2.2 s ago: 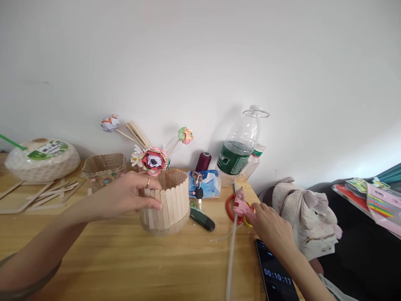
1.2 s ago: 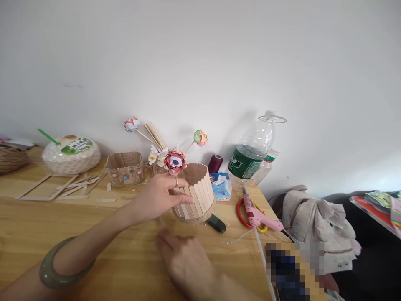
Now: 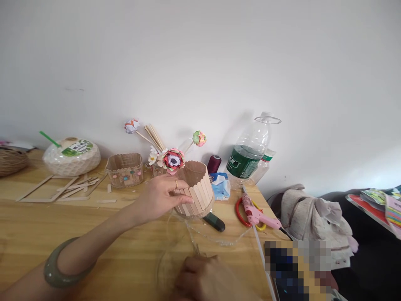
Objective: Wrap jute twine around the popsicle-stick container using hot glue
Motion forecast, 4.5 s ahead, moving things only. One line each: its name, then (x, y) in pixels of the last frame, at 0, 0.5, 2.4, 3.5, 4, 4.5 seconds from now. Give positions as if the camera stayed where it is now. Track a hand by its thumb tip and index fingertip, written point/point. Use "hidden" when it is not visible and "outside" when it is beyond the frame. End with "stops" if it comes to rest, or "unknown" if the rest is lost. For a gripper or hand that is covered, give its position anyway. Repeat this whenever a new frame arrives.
round popsicle-stick container: (192, 191) (192, 195) (190, 207) (194, 197) (189, 194) (183, 243)
length of jute twine: (170, 261) (165, 257) (180, 263) (185, 273) (255, 281) (396, 299)
left hand: (191, 196)/(188, 197) (191, 197)/(186, 197) (185, 201)/(182, 202) (192, 205)/(189, 208) (186, 202)/(183, 206) (169, 265)/(167, 271)
right hand: (175, 300)/(185, 287) (177, 286)/(182, 262) (204, 210)/(196, 212) (200, 261)/(195, 270) unknown

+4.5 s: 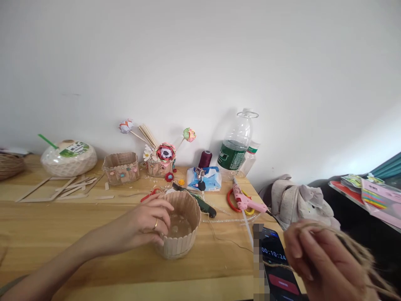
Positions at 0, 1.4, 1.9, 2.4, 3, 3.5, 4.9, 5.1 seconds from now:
length of jute twine: (332, 235) (169, 167) (150, 213) outside (191, 279) outside outside outside
left hand: (165, 240)/(164, 246) (35, 155)/(47, 161) unknown
right hand: (300, 229)/(304, 255) (274, 162)/(270, 164) unknown

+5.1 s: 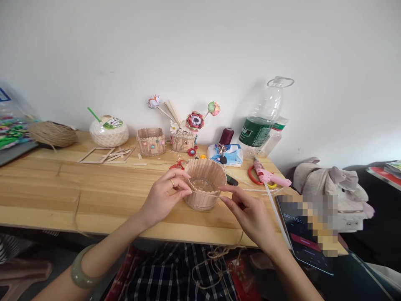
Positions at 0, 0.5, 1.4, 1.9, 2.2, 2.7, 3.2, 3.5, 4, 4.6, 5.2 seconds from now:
length of jute twine: (222, 250) (224, 250) (227, 252) (233, 255) (222, 250) (219, 246) (216, 248) (215, 248) (216, 249) (216, 251) (217, 252)
thin silvery trim ribbon: (252, 191) (252, 191) (252, 191) (252, 191) (252, 191) (241, 187) (207, 196) (207, 193) (210, 192) stops
left hand: (188, 188)/(189, 194) (190, 187)/(190, 191) (192, 186)/(190, 190) (192, 183)/(184, 182) (192, 183)/(187, 183) (191, 189)/(193, 186) (180, 190)/(198, 180) (189, 193)/(199, 182) (196, 188)/(200, 190) stops
right hand: (223, 196)/(219, 190) (224, 195)/(219, 192) (225, 192)/(218, 192) (224, 188)/(218, 191) (237, 173)/(229, 175) (240, 179)/(238, 184) (227, 204)/(222, 206) (228, 199)/(223, 202) (226, 194)/(224, 197) (225, 192)/(223, 196) (223, 191)/(223, 196)

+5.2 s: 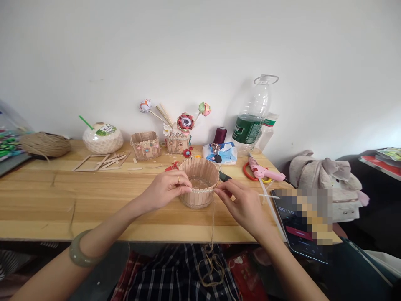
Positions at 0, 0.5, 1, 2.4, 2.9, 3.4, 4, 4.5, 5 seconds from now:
round popsicle-stick container: (198, 183) (198, 182) (199, 181) (205, 211) (204, 206) (204, 206) (184, 178) (186, 181) (186, 183)
length of jute twine: (211, 249) (211, 248) (212, 248) (220, 249) (215, 239) (215, 242) (213, 222) (213, 219) (208, 211)
thin silvery trim ribbon: (203, 191) (202, 191) (199, 189) (206, 191) (203, 187) (206, 185) (198, 157) (207, 159) (205, 162)
left hand: (192, 188)/(192, 192) (190, 186)/(198, 183) (196, 192)/(197, 192) (202, 193)/(209, 195) (196, 190)/(207, 191) (190, 185)/(204, 184) (175, 169)/(182, 167) (178, 172)/(186, 169) (178, 173)/(189, 173)
right hand: (216, 189)/(217, 194) (216, 193)/(215, 186) (203, 187)/(204, 190) (210, 185)/(213, 197) (211, 179)/(211, 193) (221, 176)/(210, 179) (237, 167)/(237, 172) (209, 170)/(204, 173) (189, 168)/(189, 164)

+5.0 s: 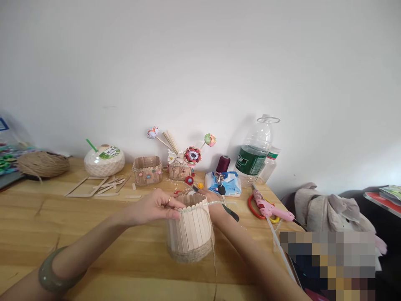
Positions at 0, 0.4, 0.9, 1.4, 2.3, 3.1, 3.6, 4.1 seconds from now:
round popsicle-stick container: (190, 227) (188, 228) (187, 226) (182, 209) (181, 206) (185, 209) stops
length of jute twine: (215, 272) (212, 262) (210, 248) (203, 230) (202, 226) (204, 232) stops
thin silvery trim ribbon: (211, 203) (210, 202) (212, 203) (212, 195) (208, 189) (207, 194) (200, 197) (198, 200)
left hand: (182, 216)/(193, 214) (182, 213)/(192, 212) (186, 210)/(196, 209) (181, 194)/(191, 197) (182, 191)/(193, 190) (183, 209)/(196, 197) (187, 204)/(198, 196) (190, 198)/(198, 197)
right hand: (190, 200)/(190, 195) (194, 200)/(194, 194) (194, 208)/(194, 211) (209, 211)/(205, 215) unknown

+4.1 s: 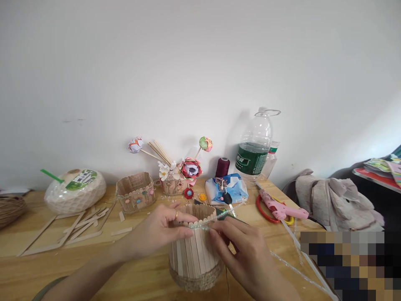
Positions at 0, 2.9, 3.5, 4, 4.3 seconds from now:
round popsicle-stick container: (195, 249) (185, 235) (183, 230) (179, 225) (187, 232)
length of jute twine: (228, 284) outside outside outside outside
thin silvery trim ribbon: (206, 224) (283, 264) stops
left hand: (198, 233)/(207, 225) (186, 259)/(185, 263) (196, 253)/(180, 257) (188, 250)/(182, 244) (184, 235)/(181, 236)
right hand: (214, 229)/(210, 239) (240, 216)/(243, 216) (207, 269)/(206, 289) (228, 300)/outside (233, 251)/(222, 253)

